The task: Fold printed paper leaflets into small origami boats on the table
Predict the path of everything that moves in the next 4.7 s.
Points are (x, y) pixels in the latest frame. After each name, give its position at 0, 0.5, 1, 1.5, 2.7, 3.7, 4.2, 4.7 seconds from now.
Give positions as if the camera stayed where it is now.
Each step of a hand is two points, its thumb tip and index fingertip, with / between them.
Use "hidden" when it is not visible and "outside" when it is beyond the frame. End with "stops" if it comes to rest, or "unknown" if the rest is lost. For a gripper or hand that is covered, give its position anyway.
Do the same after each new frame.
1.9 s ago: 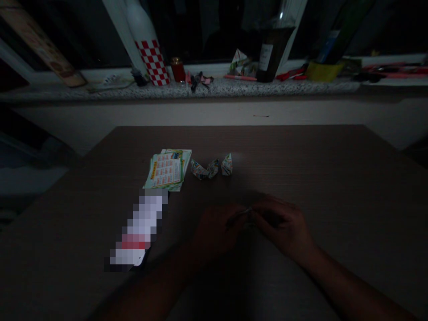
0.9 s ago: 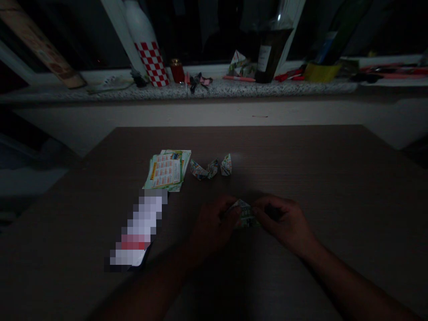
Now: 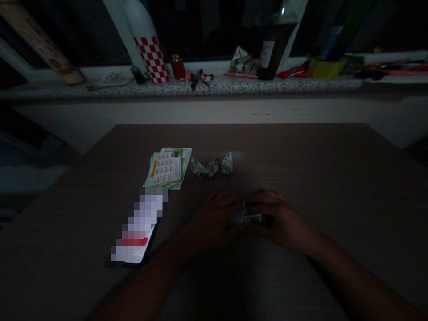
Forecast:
left hand: (245, 229)/(250, 208) (240, 223)/(243, 223) (237, 229)/(239, 222) (236, 221)/(237, 221) (231, 219)/(237, 214) (239, 218)/(237, 220) (237, 212)/(234, 214) (236, 213)/(231, 214)
right hand: (251, 225)/(245, 216) (252, 223)/(242, 216) (254, 223)/(244, 217) (252, 219)/(244, 217) (254, 219)/(250, 223) (253, 219)/(246, 219) (251, 215)/(248, 220) (250, 213)/(247, 220)

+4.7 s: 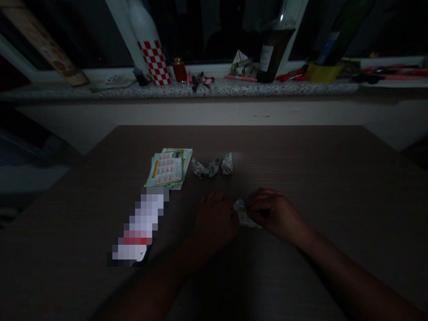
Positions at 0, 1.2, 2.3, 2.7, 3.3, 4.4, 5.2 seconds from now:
folded printed paper leaflet: (243, 214) (242, 215) (243, 215) (242, 214) (246, 209) (254, 204) (251, 206)
left hand: (236, 213)/(231, 214) (236, 213)/(230, 213) (229, 214)/(215, 213) (225, 214)/(216, 211) (233, 210)/(234, 211) (241, 205)/(243, 215) (248, 216)/(239, 216)
right hand: (250, 212)/(247, 219) (248, 215)/(244, 217) (261, 215)/(245, 209) (258, 215)/(244, 203) (249, 209)/(250, 197) (254, 202)/(264, 196) (251, 204)/(259, 193)

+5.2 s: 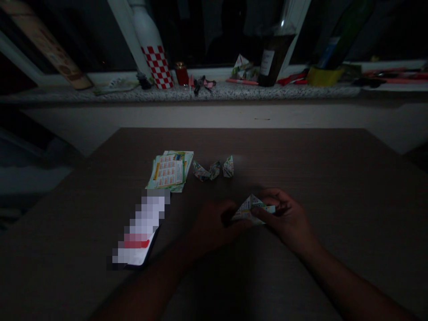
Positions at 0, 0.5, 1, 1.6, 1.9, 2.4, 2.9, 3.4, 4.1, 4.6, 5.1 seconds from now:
folded printed paper leaflet: (252, 210) (247, 209) (239, 211) (242, 217) (242, 218) (242, 216) (251, 210) (258, 228) (246, 211) stops
left hand: (250, 221)/(240, 220) (245, 213)/(246, 211) (246, 211)/(244, 213) (249, 216)/(246, 221) (251, 218)/(249, 221) (250, 216)/(247, 207) (244, 209)/(247, 200) (250, 233)/(252, 215) (236, 217)/(237, 210) (238, 224)/(240, 223) (240, 222)/(245, 219)
right hand: (252, 208)/(260, 197) (254, 206)/(260, 197) (256, 208)/(254, 202) (254, 211)/(257, 224) (255, 213)/(270, 230) (261, 210)/(254, 207) (260, 212)/(256, 210) (254, 212)/(244, 208) (254, 225)/(247, 216) (255, 226)/(243, 224) (255, 220)/(243, 219)

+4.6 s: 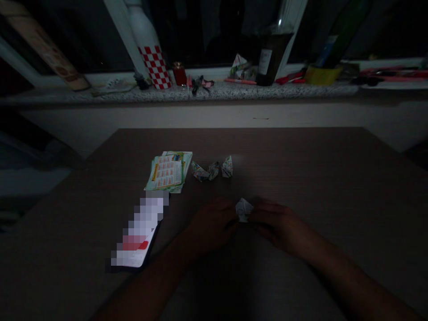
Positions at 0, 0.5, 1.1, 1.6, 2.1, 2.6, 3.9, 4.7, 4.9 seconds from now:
folded printed paper leaflet: (244, 211) (242, 209) (243, 209) (242, 210) (243, 212) (248, 202) (250, 209) stops
left hand: (237, 224)/(240, 223) (239, 222)/(244, 219) (235, 211)/(244, 203) (234, 210)/(245, 198) (234, 209)/(243, 199) (238, 204)/(236, 198) (234, 203)/(231, 204) (243, 215)/(227, 211) (246, 216)/(225, 210)
right hand: (255, 226)/(242, 225) (254, 220)/(242, 220) (252, 212)/(239, 207) (253, 212)/(234, 199) (251, 217)/(245, 206) (252, 207)/(258, 193) (254, 213)/(259, 185) stops

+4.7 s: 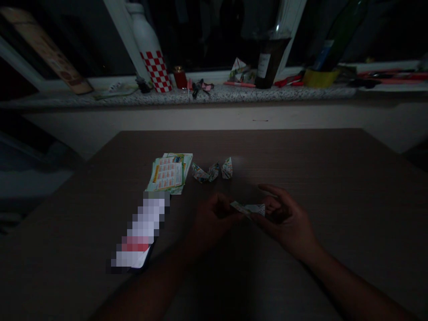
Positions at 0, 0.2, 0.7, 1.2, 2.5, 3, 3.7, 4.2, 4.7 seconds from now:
left hand: (243, 216)/(227, 212) (246, 217)/(225, 211) (233, 203)/(219, 205) (245, 218)/(232, 207) (235, 212)/(235, 197) (229, 211)/(232, 198) (236, 208)/(236, 201) (237, 209)/(240, 214) (242, 214)/(232, 229)

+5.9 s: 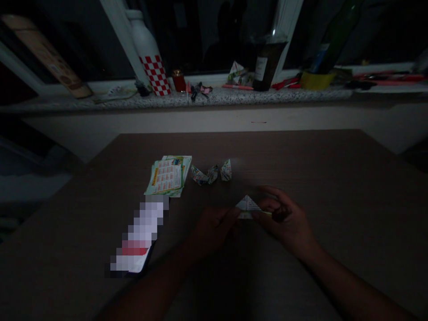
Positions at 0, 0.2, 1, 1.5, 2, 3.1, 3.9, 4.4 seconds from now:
folded printed paper leaflet: (248, 208) (249, 207) (239, 211) (235, 214) (236, 217) (239, 228) (237, 217) (236, 214)
left hand: (238, 210)/(241, 232) (238, 207)/(244, 235) (244, 222)/(244, 234) (244, 217)/(248, 245) (246, 219)/(247, 244) (250, 237)/(245, 254) (248, 222)/(249, 236) (243, 216)/(246, 231)
right hand: (254, 213)/(257, 190) (254, 212)/(257, 190) (254, 218)/(255, 220) (256, 213)/(255, 213) (252, 216)/(249, 221) (252, 231)/(265, 252) (256, 211)/(261, 235) (258, 215)/(255, 220)

